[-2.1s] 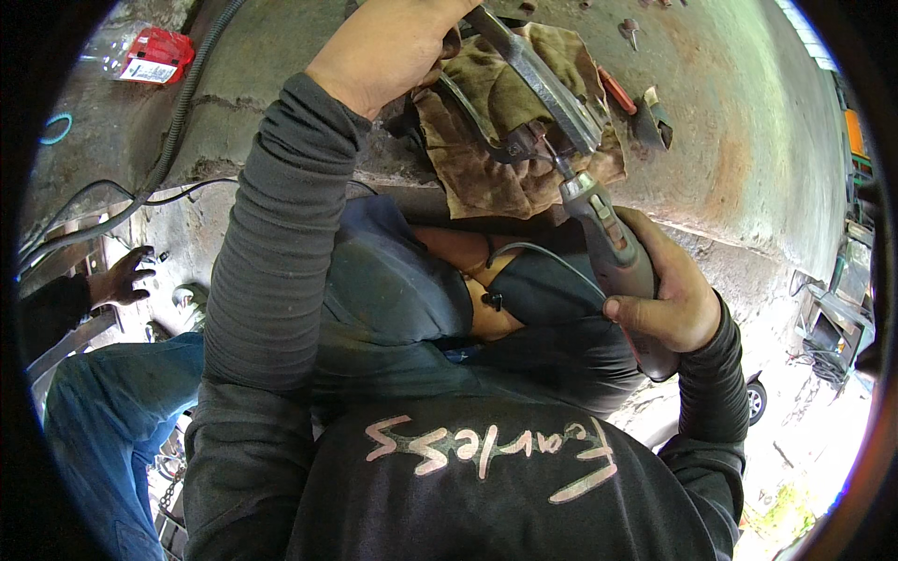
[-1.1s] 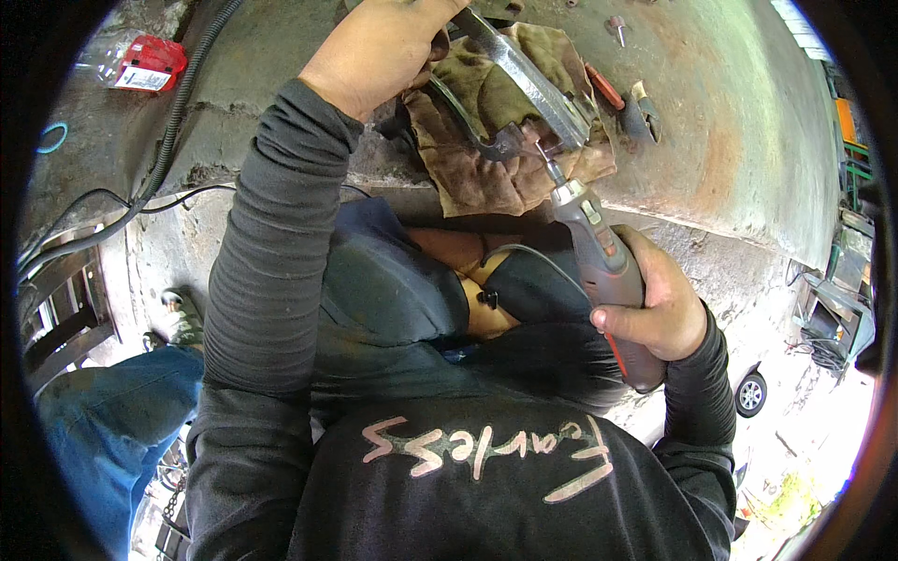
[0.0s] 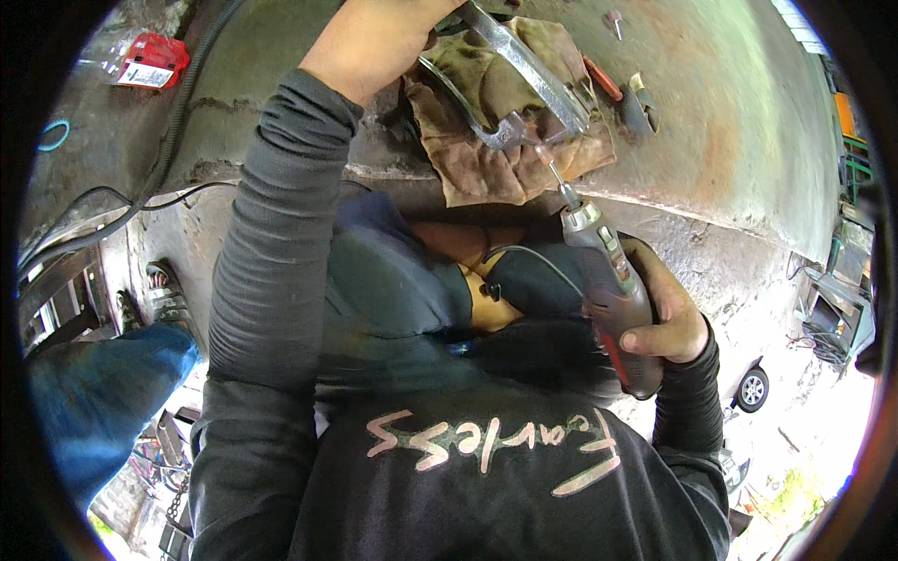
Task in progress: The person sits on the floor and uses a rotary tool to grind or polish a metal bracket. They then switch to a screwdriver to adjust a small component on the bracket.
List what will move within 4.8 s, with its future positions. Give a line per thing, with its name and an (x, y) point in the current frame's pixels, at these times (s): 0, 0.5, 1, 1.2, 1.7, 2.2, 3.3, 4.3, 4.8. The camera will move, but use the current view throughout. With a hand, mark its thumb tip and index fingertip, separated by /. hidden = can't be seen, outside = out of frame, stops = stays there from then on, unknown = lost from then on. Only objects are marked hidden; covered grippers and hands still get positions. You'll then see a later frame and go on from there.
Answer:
grey and red rotary tool: (610, 288) (599, 305) (607, 289) (612, 292) (618, 292) (617, 293) (605, 295) (620, 292) (606, 294)
silver metal bracket: (512, 66) (518, 67) (531, 58) stops
left hand: outside/(443, 15) outside (512, 16)/outside stops
right hand: (625, 343)/(596, 255) (625, 339)/(586, 277) (645, 280)/(574, 259) (658, 280)/(583, 261) (656, 286)/(586, 262) (660, 280)/(589, 262) (640, 289)/(580, 268) (656, 281)/(597, 264) (637, 288)/(586, 269)

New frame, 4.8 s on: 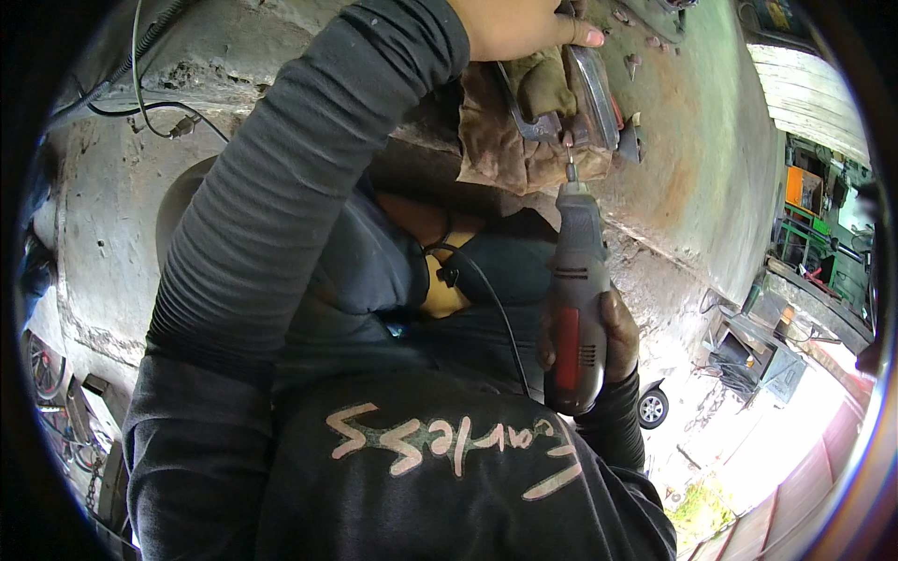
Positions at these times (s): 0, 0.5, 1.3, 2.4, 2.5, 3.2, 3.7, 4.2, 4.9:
grey and red rotary tool: (577, 292) (598, 294) (590, 301) (600, 300) (593, 303) (603, 291) (598, 296) (592, 300) (587, 300)
right hand: (613, 288)/(555, 267) (645, 285)/(569, 265) (637, 283)/(558, 276) (641, 289)/(558, 276) (637, 288)/(555, 277) (645, 278)/(563, 265) (643, 282)/(561, 270) (642, 284)/(562, 270) (636, 286)/(561, 270)

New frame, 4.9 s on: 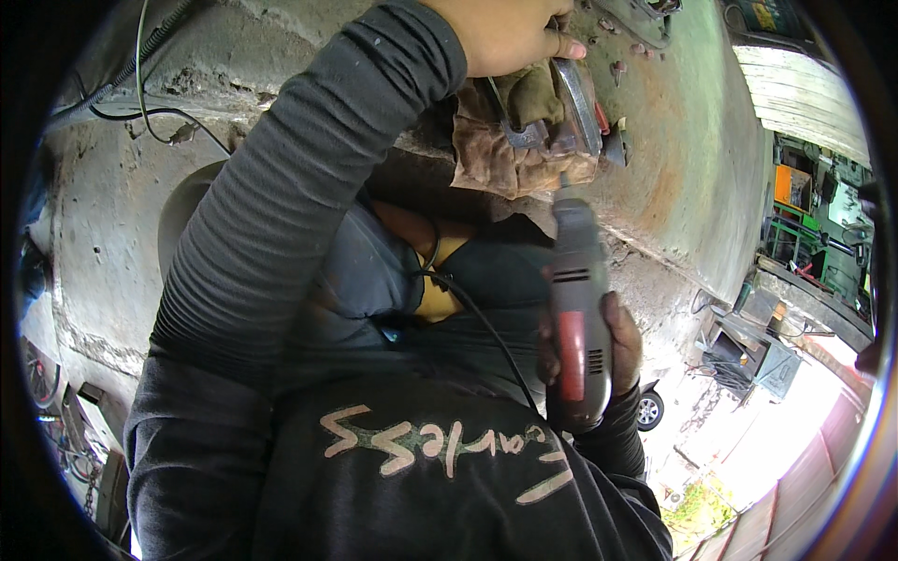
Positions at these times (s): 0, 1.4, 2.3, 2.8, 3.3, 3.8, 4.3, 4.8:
grey and red rotary tool: (578, 299) (598, 271) (597, 280) (596, 278) (589, 275) (586, 274) (593, 282) (585, 275)
right hand: (625, 284)/(552, 271) (638, 251)/(556, 242) (639, 263)/(559, 252) (635, 262)/(557, 252) (635, 255)/(555, 245) (634, 252)/(548, 246) (642, 255)/(558, 252) (632, 255)/(553, 256)

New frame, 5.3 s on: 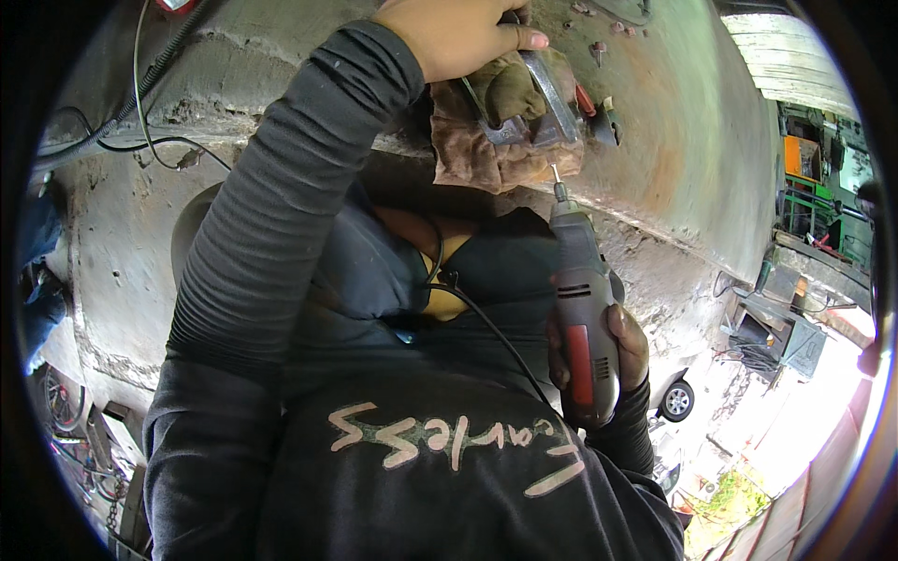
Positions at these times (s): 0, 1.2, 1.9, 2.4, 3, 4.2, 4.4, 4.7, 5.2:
grey and red rotary tool: (582, 309) (571, 278) (573, 265) (581, 272) (597, 319) (627, 279) (621, 251) (598, 226) (579, 247)
silver metal bracket: (533, 73) (531, 73) (532, 73) (531, 72) (532, 81) (506, 76) (510, 53) stops
left hand: (533, 44)/(502, 19) (536, 50)/(511, 28) (538, 45)/(515, 26) (540, 48)/(514, 29) (521, 43)/(504, 26) (499, 41)/(494, 21) (534, 22)/outside (636, 144)/(636, 98) (642, 194)/(639, 176)
right hand: (624, 299)/(557, 280) (613, 266)/(554, 272) (617, 247)/(550, 265) (623, 249)/(556, 266) (639, 338)/(574, 299) (684, 269)/(607, 250) (681, 249)/(593, 223) (657, 226)/(563, 200) (638, 260)/(526, 191)

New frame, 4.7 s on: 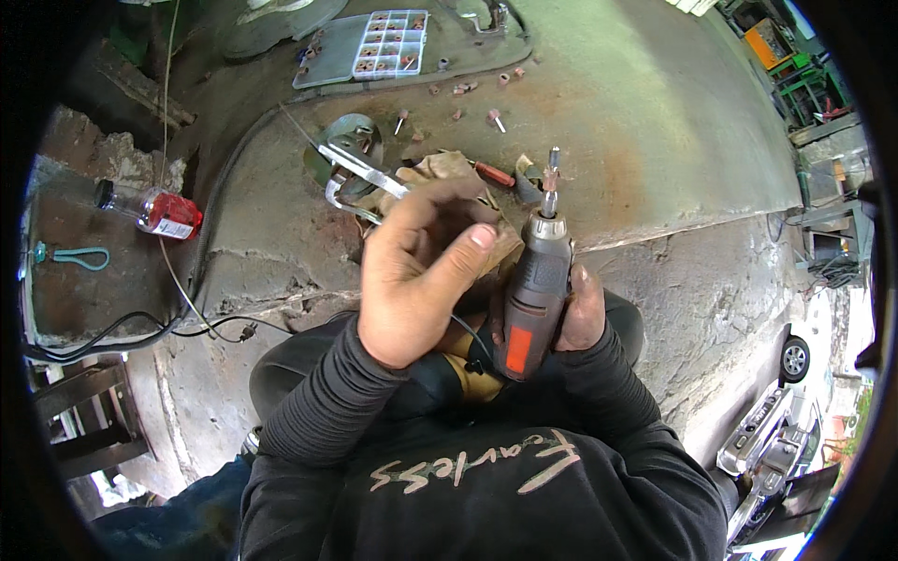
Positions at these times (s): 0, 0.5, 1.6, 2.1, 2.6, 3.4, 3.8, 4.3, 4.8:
grey and red rotary tool: (537, 288) (512, 319) (511, 316) (504, 317) (492, 311) (512, 386) (475, 423) (460, 438) (454, 447)
left hand: (482, 229)/(473, 184) (507, 266)/(512, 246) (500, 293)/(501, 273) (477, 276)/(490, 267) (440, 273)/(451, 261) (467, 356)/(478, 295) (448, 431)/(410, 403) (426, 472)/(415, 469) (410, 475)/(402, 477)
right hand: (588, 259)/(505, 278) (555, 310)/(465, 290) (540, 341)/(482, 284) (524, 345)/(481, 294) (500, 352)/(482, 300) (519, 423)/(498, 355) (457, 474)/(470, 396) (450, 485)/(459, 415) (447, 488)/(456, 425)

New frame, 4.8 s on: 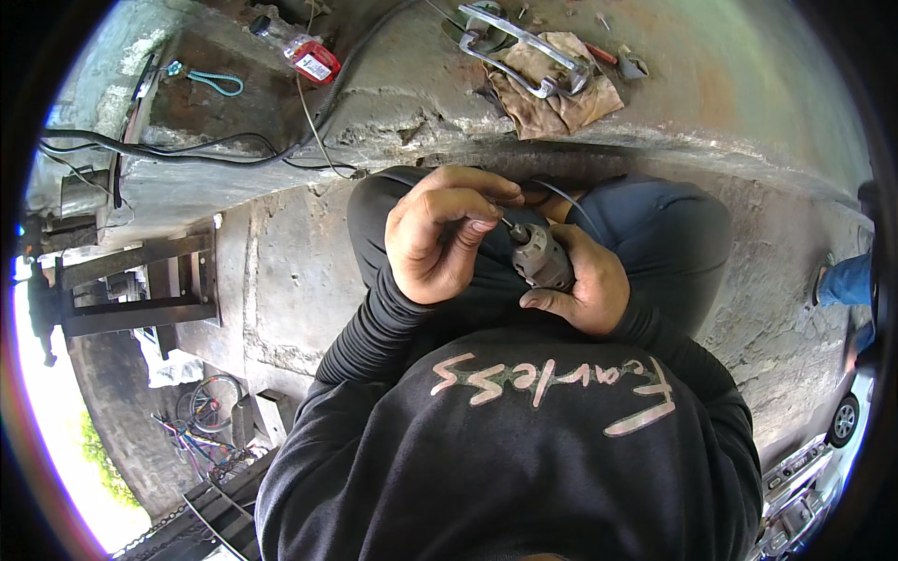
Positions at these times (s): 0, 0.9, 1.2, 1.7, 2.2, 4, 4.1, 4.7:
grey and red rotary tool: (540, 258) (538, 260) (541, 252) (541, 268) (575, 302) (558, 257) (560, 256) (553, 232)
fan plug with beige cord: (359, 174) (359, 174) (359, 174) (359, 174) (359, 174) (358, 187) (362, 186) (279, 203)
left hand: (497, 213)/(489, 205) (466, 205)/(450, 197) (468, 212)/(458, 173) (485, 265)/(455, 240) (343, 234)/(340, 260) (372, 183)/(375, 197) (367, 182)/(378, 192) (273, 207)/(278, 197)
right hand: (521, 307)/(546, 237) (524, 304)/(546, 237) (533, 293)/(538, 235) (543, 321)/(536, 267) (584, 335)/(570, 288) (564, 305)/(559, 253) (565, 303)/(560, 252) (556, 272)/(551, 226)

